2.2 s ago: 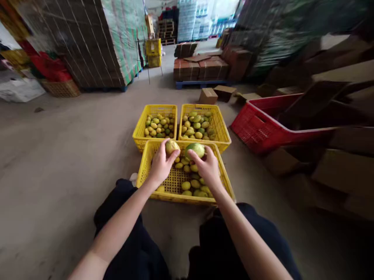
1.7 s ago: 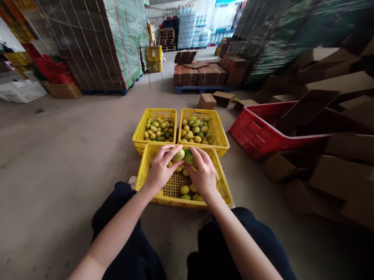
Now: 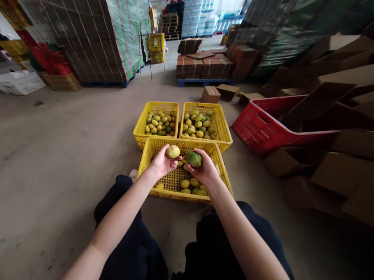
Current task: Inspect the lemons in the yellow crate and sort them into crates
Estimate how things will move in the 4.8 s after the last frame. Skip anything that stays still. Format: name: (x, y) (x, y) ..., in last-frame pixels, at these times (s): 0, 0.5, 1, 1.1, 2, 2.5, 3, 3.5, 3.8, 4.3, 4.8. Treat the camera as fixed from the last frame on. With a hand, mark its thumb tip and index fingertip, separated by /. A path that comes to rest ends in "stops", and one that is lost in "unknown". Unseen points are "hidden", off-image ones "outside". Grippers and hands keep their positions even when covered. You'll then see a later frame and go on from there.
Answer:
small yellow lemon: (173, 152) (173, 153) (173, 153) (173, 153) (173, 154) (180, 151) (178, 151) (178, 150) (176, 154) (180, 157) (175, 154)
green lemon: (193, 159) (195, 160) (191, 157) (190, 157) (188, 156) (197, 151) (196, 151) (195, 153) (191, 157) (195, 161) (192, 160)
left hand: (169, 146)/(180, 151) (170, 147)/(179, 152) (172, 145)/(177, 153) (171, 145)/(177, 153) (173, 145)/(178, 154) (188, 160)/(181, 145) (187, 158)/(182, 140) (182, 148)/(178, 141) (180, 146)/(181, 145) (178, 147)/(182, 156) (171, 146)/(178, 150)
right hand: (194, 150)/(192, 153) (195, 150)/(195, 151) (192, 150)/(190, 150) (193, 151)/(190, 151) (184, 155)/(185, 155) (191, 159)/(201, 137) (189, 157)/(200, 136) (184, 161)/(193, 142) (191, 150)/(189, 143) (199, 148)/(196, 151) (196, 150)/(195, 152)

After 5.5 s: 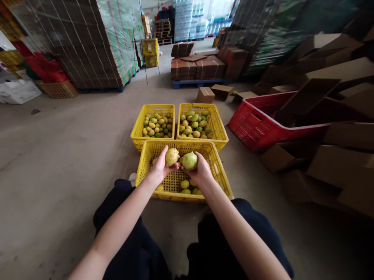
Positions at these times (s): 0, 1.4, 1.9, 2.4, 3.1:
small yellow lemon: (172, 157) (165, 153) (168, 152) (164, 156) (167, 173)
green lemon: (189, 161) (191, 157) (187, 154) (182, 158) (213, 158)
left hand: (169, 146)/(177, 153) (162, 145)/(166, 140) (160, 143)/(167, 142) (161, 149)/(164, 146) (166, 158)/(165, 162)
right hand: (194, 152)/(190, 153) (194, 147)/(191, 142) (192, 143)/(188, 141) (186, 148)/(183, 146) (218, 152)/(215, 144)

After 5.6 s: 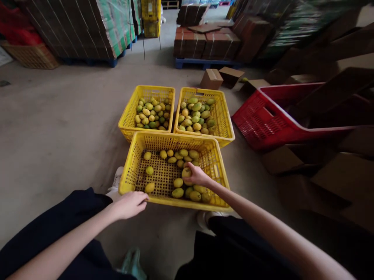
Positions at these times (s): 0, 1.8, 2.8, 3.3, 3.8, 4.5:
round yellow lemon: (187, 173) hidden (191, 189) (190, 191) (186, 179) (187, 190)
large yellow-green lemon: (172, 159) (174, 159) (165, 181) (164, 178) (163, 168) (164, 178)
left hand: (145, 203)/(148, 204) (174, 155)/(174, 159) (159, 161)/(172, 167) (157, 157)/(167, 159) (156, 158)/(161, 157) (156, 160)/(162, 160)

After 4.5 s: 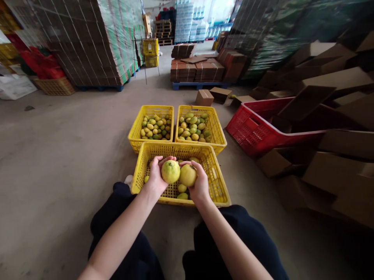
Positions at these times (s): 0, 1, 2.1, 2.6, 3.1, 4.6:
round yellow lemon: (188, 175) (184, 164) (172, 161) (172, 154) (173, 160) (174, 166)
large yellow-green lemon: (171, 171) (174, 171) (183, 169) (197, 160) (193, 163) (189, 170)
left hand: (164, 157)/(169, 156) (172, 160)/(176, 157) (169, 151)/(176, 151) (178, 156)/(175, 147) (182, 175)/(180, 152) (171, 152)/(176, 158)
right hand: (192, 161)/(183, 165) (188, 158)/(183, 154) (173, 179)/(182, 161) (185, 163)/(196, 155) (183, 167)/(194, 151) (191, 160)/(187, 164)

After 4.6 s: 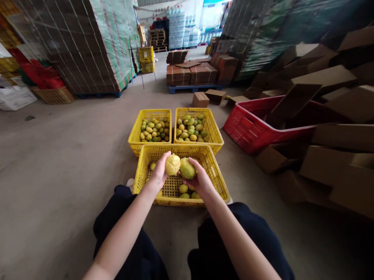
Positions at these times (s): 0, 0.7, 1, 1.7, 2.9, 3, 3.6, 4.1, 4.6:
round yellow lemon: (172, 165) (165, 159) (165, 156) (162, 159) (163, 160) (162, 160) (165, 162) (162, 159) (168, 162)
large yellow-green lemon: (188, 168) (187, 167) (188, 170) (190, 167) (183, 166) (183, 168) (184, 167) (196, 165) (191, 165)
left hand: (170, 151)/(174, 157) (163, 150)/(163, 151) (159, 148)/(168, 149) (158, 149)/(168, 151) (158, 150)/(161, 152) (158, 152)/(162, 151) (161, 152)/(166, 151) (158, 149)/(166, 145) (163, 153)/(166, 149)
right hand: (188, 158)/(185, 163) (191, 157)/(187, 159) (192, 159)/(185, 161) (197, 155)/(190, 157) (186, 156)/(182, 159) (185, 157)/(181, 161) (188, 157)/(183, 158) (201, 153)/(190, 154) (197, 155)/(193, 151)

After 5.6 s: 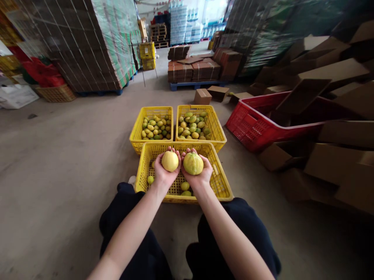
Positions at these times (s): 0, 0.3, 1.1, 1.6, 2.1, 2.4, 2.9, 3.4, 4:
left hand: (166, 153)/(168, 148) (166, 154)/(168, 149) (163, 155)/(168, 152) (164, 149)/(170, 151) (166, 150)/(172, 151) (168, 149)/(173, 152) (165, 155)/(172, 155) (168, 150)/(173, 154) (173, 151)/(172, 151)
right hand: (199, 155)/(195, 149) (198, 156)/(194, 150) (197, 158)/(193, 156) (198, 156)/(196, 157) (197, 157)/(196, 158) (197, 163)/(193, 161) (198, 162)/(193, 160) (199, 162)/(197, 158) (199, 158)/(193, 157)

